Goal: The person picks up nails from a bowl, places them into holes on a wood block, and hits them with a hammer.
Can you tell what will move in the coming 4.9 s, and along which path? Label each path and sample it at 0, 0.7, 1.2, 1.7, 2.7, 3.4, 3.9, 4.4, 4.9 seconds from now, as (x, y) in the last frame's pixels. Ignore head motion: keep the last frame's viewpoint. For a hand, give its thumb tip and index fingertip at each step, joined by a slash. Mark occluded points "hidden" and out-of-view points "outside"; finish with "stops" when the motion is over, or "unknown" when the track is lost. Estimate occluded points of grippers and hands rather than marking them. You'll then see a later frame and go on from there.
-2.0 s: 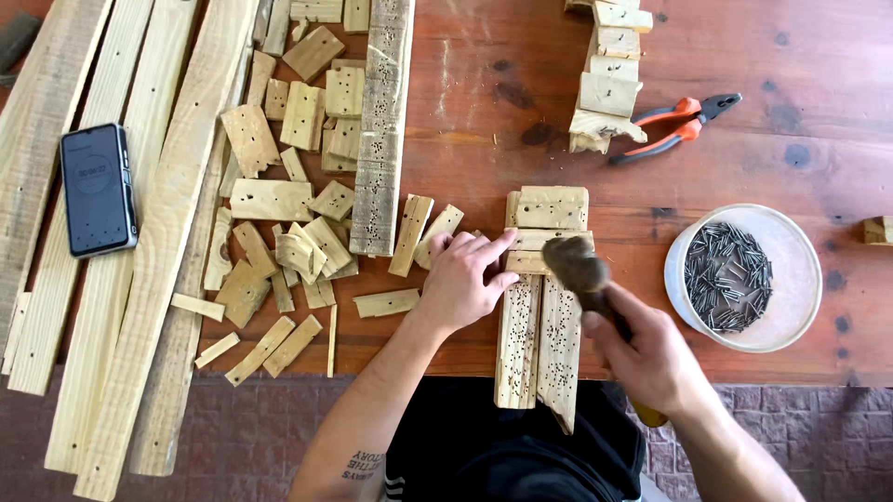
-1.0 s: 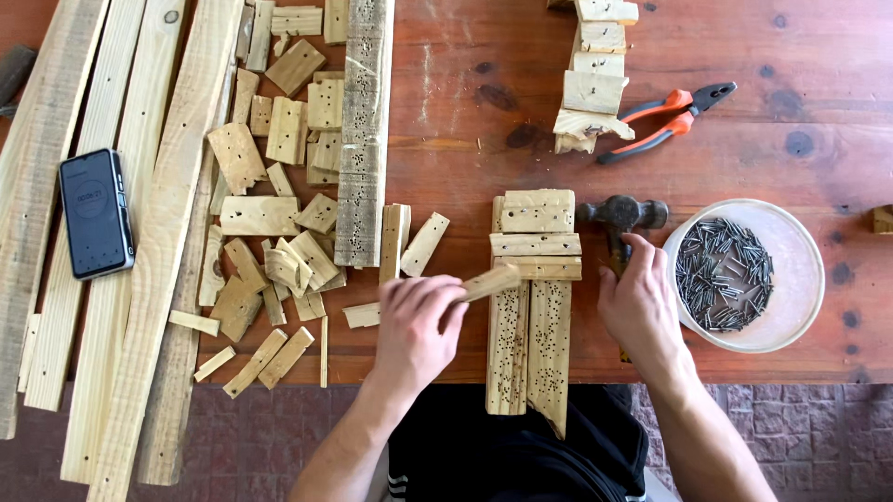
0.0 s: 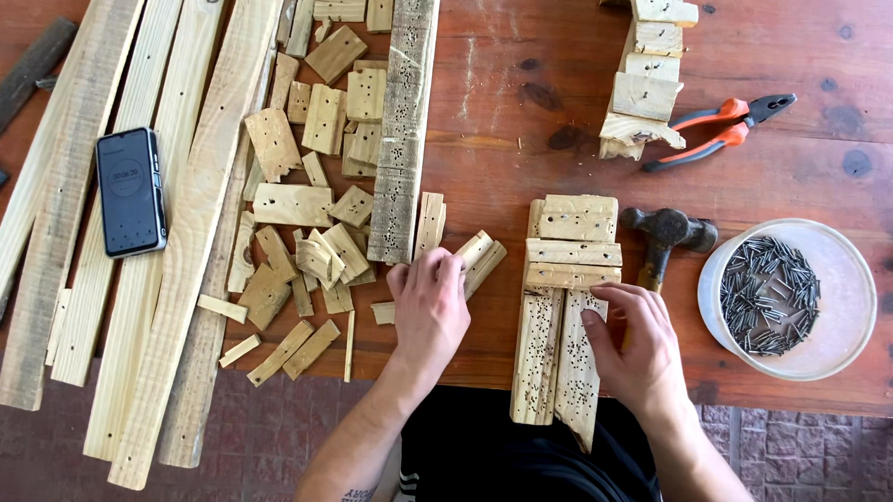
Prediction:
pale wood slat with holes: (466, 257) (570, 302) (569, 308) (573, 293) (592, 284) (592, 283) (591, 282) (593, 280) (587, 274)
left hand: (459, 277)/(461, 270) (553, 301)/(550, 297) (546, 319)/(545, 296) (547, 306)/(535, 288) (601, 330)/(563, 279) (595, 326)/(570, 281) (582, 322)/(564, 277) (582, 302)/(581, 262) (598, 289)/(603, 249)
right hand: (585, 312)/(597, 292) (593, 340)/(599, 311) (586, 341)/(597, 309) (584, 348)/(597, 301) (647, 366)/(660, 334) (699, 317)/(696, 305) (711, 311)/(717, 306) (641, 291)/(637, 287) (616, 284)/(622, 290)

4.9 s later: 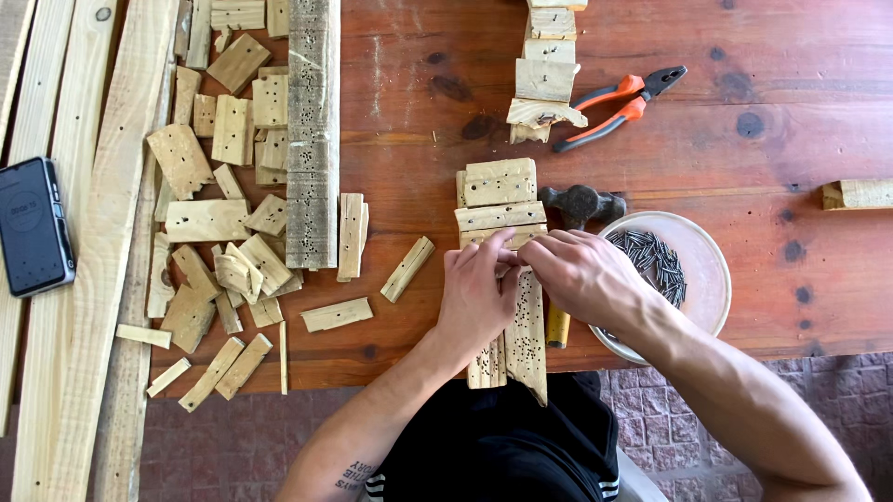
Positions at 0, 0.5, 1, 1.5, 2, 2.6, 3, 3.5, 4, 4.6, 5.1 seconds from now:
hammer with yellow handle: (569, 244) (569, 244) (569, 244) (569, 244) (574, 242) (599, 284) (585, 301) (588, 302) (571, 298) (633, 316) (590, 292)
white plastic bowl of nails: (653, 286) (653, 286) (653, 286) (692, 250) (695, 263) stops
left hand: (518, 272)/(515, 232) (521, 274)/(519, 254) (526, 265)/(522, 268) (529, 266)/(525, 267) (532, 265)/(523, 263) (527, 265)/(524, 268) (527, 269)/(522, 269) (525, 268)/(520, 271) (523, 275)/(512, 257) stops
right hand: (532, 264)/(537, 270) (532, 263)/(538, 266) (554, 360)/(550, 350) (589, 338)/(592, 334) (556, 260)/(584, 229) (592, 302)/(595, 257) (573, 327)/(575, 298) (578, 329)/(578, 290) (570, 327)/(580, 282) (615, 352)/(616, 364) (585, 319)/(601, 272)

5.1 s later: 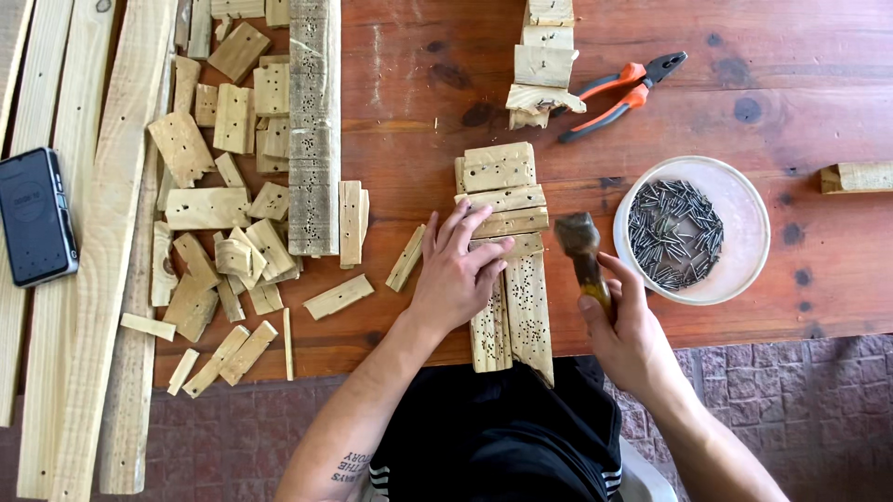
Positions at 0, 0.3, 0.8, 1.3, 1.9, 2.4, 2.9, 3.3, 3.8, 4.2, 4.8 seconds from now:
hammer with yellow handle: (590, 275) (597, 241) (576, 238) stops
left hand: (507, 265)/(512, 246) (508, 263)/(513, 245) (509, 262)/(514, 245) (511, 264)/(516, 247) (512, 263)/(518, 247) (510, 263)/(515, 247) (492, 264)/(492, 225) (471, 268)/(480, 242) (472, 273)/(479, 246) (482, 267)/(483, 254) (488, 260)/(483, 255)
right hand: (586, 301)/(601, 255) (585, 283)/(606, 248) (554, 270)/(582, 232) (590, 303)/(617, 266) (637, 264)/(639, 263) (645, 259)/(646, 253) (642, 255)/(637, 243) (510, 263)/(502, 261) (496, 254)/(490, 254) (498, 264)/(494, 268) (573, 317)/(571, 313)

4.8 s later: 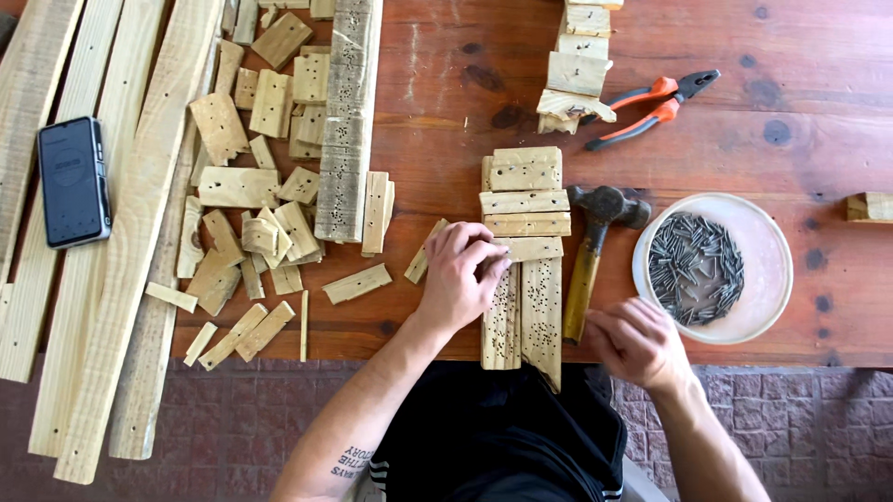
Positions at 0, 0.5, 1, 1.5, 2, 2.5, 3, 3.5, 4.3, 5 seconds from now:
hammer with yellow handle: (590, 250) (592, 248) (667, 268) (557, 286) (582, 304) (575, 297) (569, 293) (622, 279) (609, 242) (606, 248)
flat wood slat with notched edge: (357, 283) (357, 283) (357, 283) (357, 283) (357, 283) (357, 283) (357, 283) (357, 283) (357, 283) (422, 281)
left hand: (507, 260)/(502, 255) (507, 262)/(505, 252) (507, 262)/(505, 257) (508, 265)/(504, 259) (493, 269)/(497, 239) (496, 271)/(497, 239) (498, 273)/(488, 232) (497, 266)/(506, 241) (484, 282)/(494, 261) (417, 295)/(414, 285)
right hand: (588, 324)/(586, 320) (573, 259)/(607, 232) (624, 275)/(614, 276) (555, 296)/(560, 315) (578, 318)/(576, 336) (575, 315)/(565, 312) (562, 307)/(570, 315) (614, 297)/(630, 261) (599, 272)/(622, 234) (532, 298)/(548, 258)

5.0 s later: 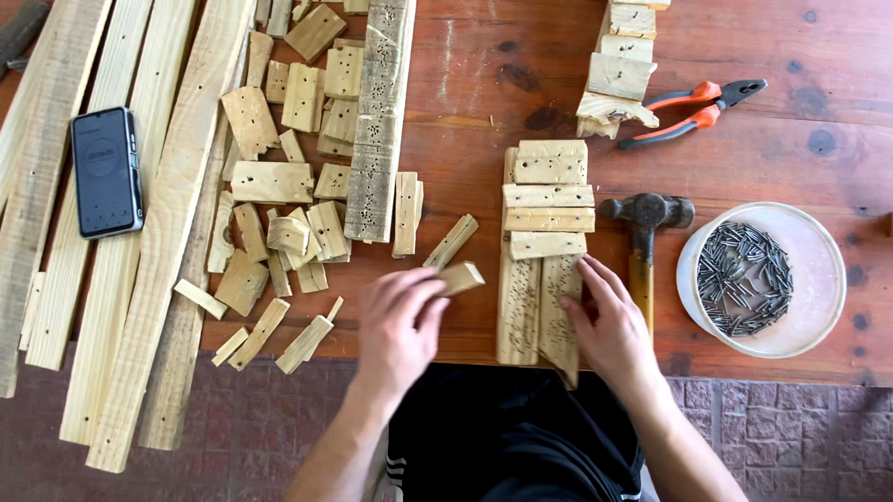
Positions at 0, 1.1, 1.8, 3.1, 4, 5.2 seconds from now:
flat wood slat with notched edge: (452, 282) (540, 263) (527, 274) (455, 275) stops
long tan wood slat with holes: (405, 213) (405, 213) (408, 224) (425, 246) stops
tan wood slat: (419, 208) (419, 208) (395, 212) (515, 285) (554, 262) (578, 264)
left hand: (447, 296)/(445, 286) (510, 290)/(507, 267) (409, 261)/(410, 256) (485, 295)/(475, 298) (530, 270)/(529, 267) (569, 288)/(588, 280)
right hand: (561, 303)/(578, 262) (555, 306)/(566, 273) (539, 285)/(535, 262) (564, 283)/(572, 248) (566, 316)/(594, 261) (717, 282)/(705, 269)

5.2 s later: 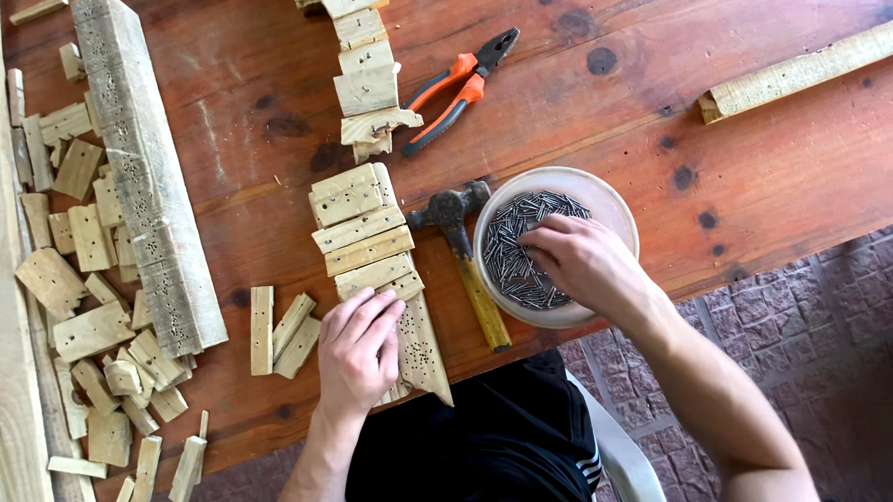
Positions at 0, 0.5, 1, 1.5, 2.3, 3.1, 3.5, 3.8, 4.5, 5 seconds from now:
hammer with yellow handle: (465, 257) (465, 257) (465, 257) (465, 257) (465, 257) (465, 257) (460, 249) (457, 268) (450, 320) (449, 323)
tan wood slat: (391, 293) (390, 296) (387, 295) (380, 295) hidden (380, 292) (379, 293) (372, 298) stops
left hand: (387, 321)/(402, 305) (387, 325)/(401, 308) (385, 325)/(398, 310) (386, 312)/(384, 298) (375, 332)/(385, 301) (418, 341)/(397, 297) (415, 336)/(394, 298) (401, 336)/(389, 303) stops
right hand: (533, 251)/(520, 242) (522, 253)/(532, 247) (533, 252)/(540, 244) (420, 297)/(419, 282) (390, 292)/(398, 287) (452, 286)/(461, 252) (445, 261)/(459, 222) (450, 283)/(466, 238) (451, 342)/(448, 278) (447, 345)/(444, 283)

